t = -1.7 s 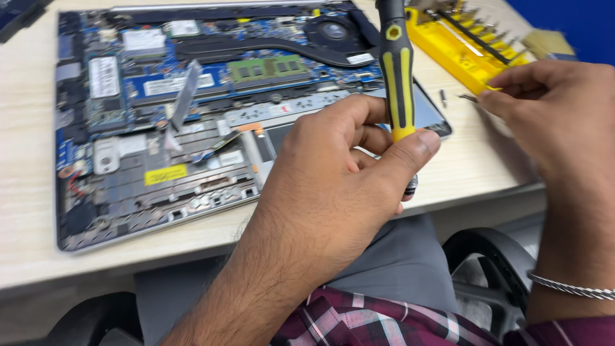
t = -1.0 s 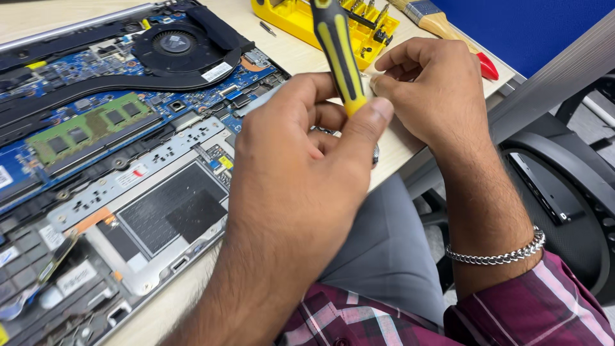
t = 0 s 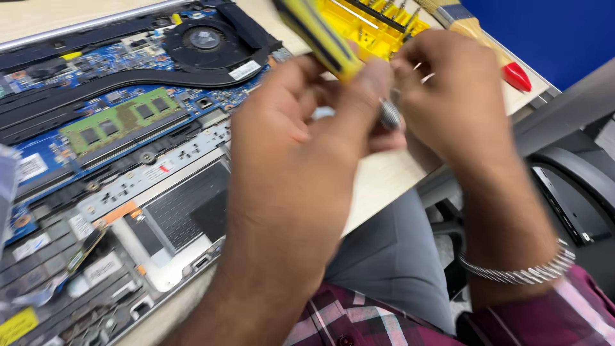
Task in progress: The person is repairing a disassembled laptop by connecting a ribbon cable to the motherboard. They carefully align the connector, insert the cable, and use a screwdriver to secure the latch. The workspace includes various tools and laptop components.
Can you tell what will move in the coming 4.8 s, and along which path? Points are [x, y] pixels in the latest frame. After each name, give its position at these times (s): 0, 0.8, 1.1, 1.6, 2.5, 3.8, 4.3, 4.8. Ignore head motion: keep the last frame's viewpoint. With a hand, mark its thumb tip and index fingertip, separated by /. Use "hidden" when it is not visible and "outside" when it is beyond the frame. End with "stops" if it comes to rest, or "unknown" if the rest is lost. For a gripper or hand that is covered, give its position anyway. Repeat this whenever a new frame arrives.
yellow and black screwdriver: [315, 31] hidden hidden hidden hidden [107, 66] outside outside
small metal screwdriver bit: [298, 109] outside outside outside hidden hidden hidden hidden
white ribbon cable with small circuit board: [14, 288] [14, 288] [14, 288] [14, 288] hidden outside outside hidden
right hand: [398, 67]/[408, 58] outside outside outside outside outside outside unknown

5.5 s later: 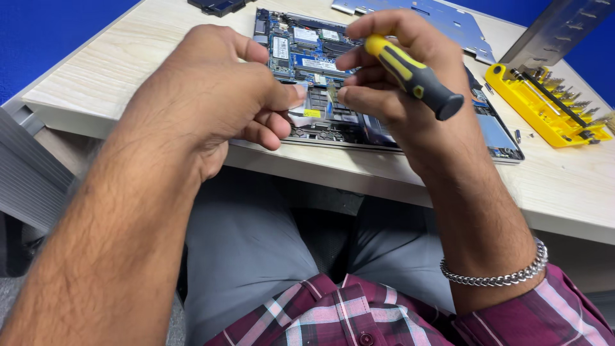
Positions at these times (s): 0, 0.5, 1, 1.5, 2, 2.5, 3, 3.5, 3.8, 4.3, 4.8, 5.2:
yellow and black screwdriver: [401, 68] [376, 89] [357, 115] [391, 95] [379, 126] [379, 125] [378, 121] [357, 31] [351, 20] [380, 30] [365, 41] [359, 44]
small metal screwdriver bit: hidden hidden hidden hidden hidden hidden hidden [345, 38] [333, 34] hidden hidden hidden
white ribbon cable with small circuit board: [301, 111] [301, 123] [318, 111] [346, 57] [328, 108] [331, 106] [323, 111] [332, 107] [332, 113] [328, 115] stops
left hand: [294, 93]/[272, 65] [293, 96]/[271, 65] [294, 91]/[285, 67] [315, 88]/[307, 76] [303, 88]/[301, 83] [299, 94]/[299, 91] [290, 89]/[301, 86] [294, 83]/[307, 83] [301, 82]/[307, 81] [293, 85]/[304, 86] stops
right hand: [336, 95]/[345, 35] [321, 99]/[328, 58] [313, 104]/[312, 77] [316, 85]/[336, 61] [317, 107]/[331, 80] [324, 105]/[332, 86] [320, 106]/[334, 81] [387, 17]/[379, 36] [366, 10]/[354, 19] [336, 66]/[329, 57] [328, 67]/[326, 60] [324, 68]/[323, 62]

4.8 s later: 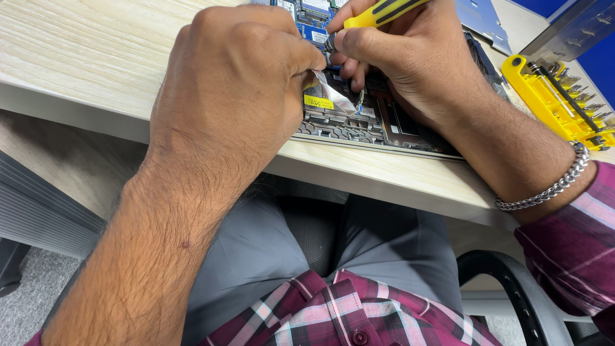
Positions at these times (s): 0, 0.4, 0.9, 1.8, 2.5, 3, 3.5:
white ribbon cable with small circuit board: [335, 95] [338, 93] [342, 84] stops

